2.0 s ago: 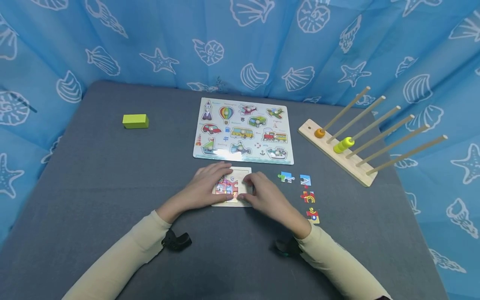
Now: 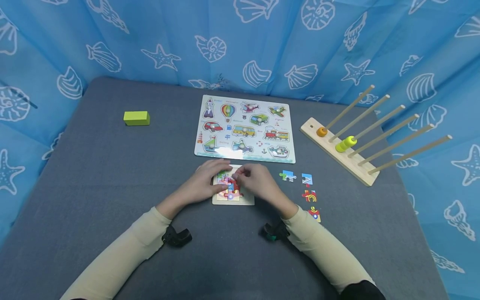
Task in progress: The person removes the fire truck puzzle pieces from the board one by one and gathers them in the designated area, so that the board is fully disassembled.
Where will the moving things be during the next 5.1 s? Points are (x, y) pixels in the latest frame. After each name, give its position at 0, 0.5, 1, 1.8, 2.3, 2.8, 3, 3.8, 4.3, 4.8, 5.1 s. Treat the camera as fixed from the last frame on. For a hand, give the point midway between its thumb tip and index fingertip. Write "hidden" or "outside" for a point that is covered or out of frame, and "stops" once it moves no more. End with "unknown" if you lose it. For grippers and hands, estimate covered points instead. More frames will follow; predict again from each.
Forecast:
red puzzle piece with blue window and ladder: (233, 186) (233, 186) (233, 185) (263, 185) (289, 196) stops
left hand: (235, 177) (238, 182) (238, 181) (238, 182) (238, 186) (239, 186) (239, 186) (238, 186) (239, 185) (235, 183) (234, 182)
right hand: (239, 178) (239, 178) (239, 178) (268, 175) (296, 189) (299, 188) (298, 190) (293, 192) (248, 195) (241, 194) (241, 194)

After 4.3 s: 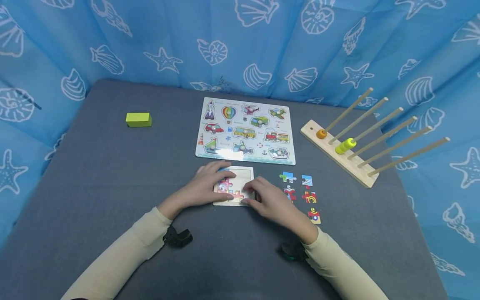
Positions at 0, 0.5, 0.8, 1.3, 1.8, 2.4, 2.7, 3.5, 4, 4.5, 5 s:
red and yellow puzzle piece with wheel: (236, 197) (233, 197) (232, 197) (232, 196) (243, 191) (289, 218) stops
left hand: (239, 186) (236, 184) (235, 183) (235, 184) (235, 184) (235, 182) (235, 182) (234, 180) (229, 175) stops
right hand: (248, 196) (242, 195) (241, 195) (242, 194) (254, 189) (302, 215) (303, 216) (285, 214) (248, 192) (233, 183) (230, 183)

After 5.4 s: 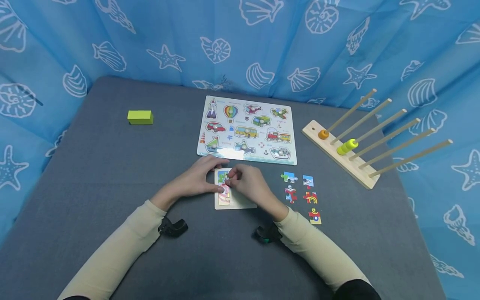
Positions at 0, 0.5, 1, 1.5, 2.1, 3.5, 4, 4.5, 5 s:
blue and green corner puzzle piece: (223, 177) (222, 177) (256, 168) (270, 174) stops
right hand: (233, 181) (232, 179) (264, 167) (278, 172) (273, 175) (231, 191) (231, 189) (233, 186) (231, 182)

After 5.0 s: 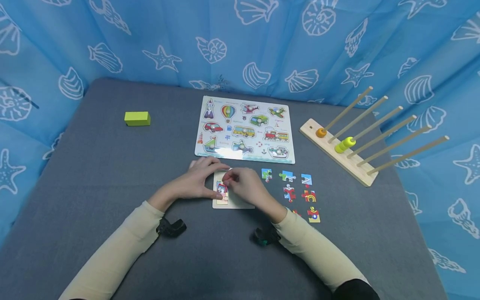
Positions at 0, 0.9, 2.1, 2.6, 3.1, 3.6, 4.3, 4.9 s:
red puzzle piece with truck windshield: (223, 187) (235, 183) (270, 193) stops
right hand: (229, 182) (242, 179) (277, 193) (275, 193) (258, 191) (229, 201) (228, 201) (234, 195)

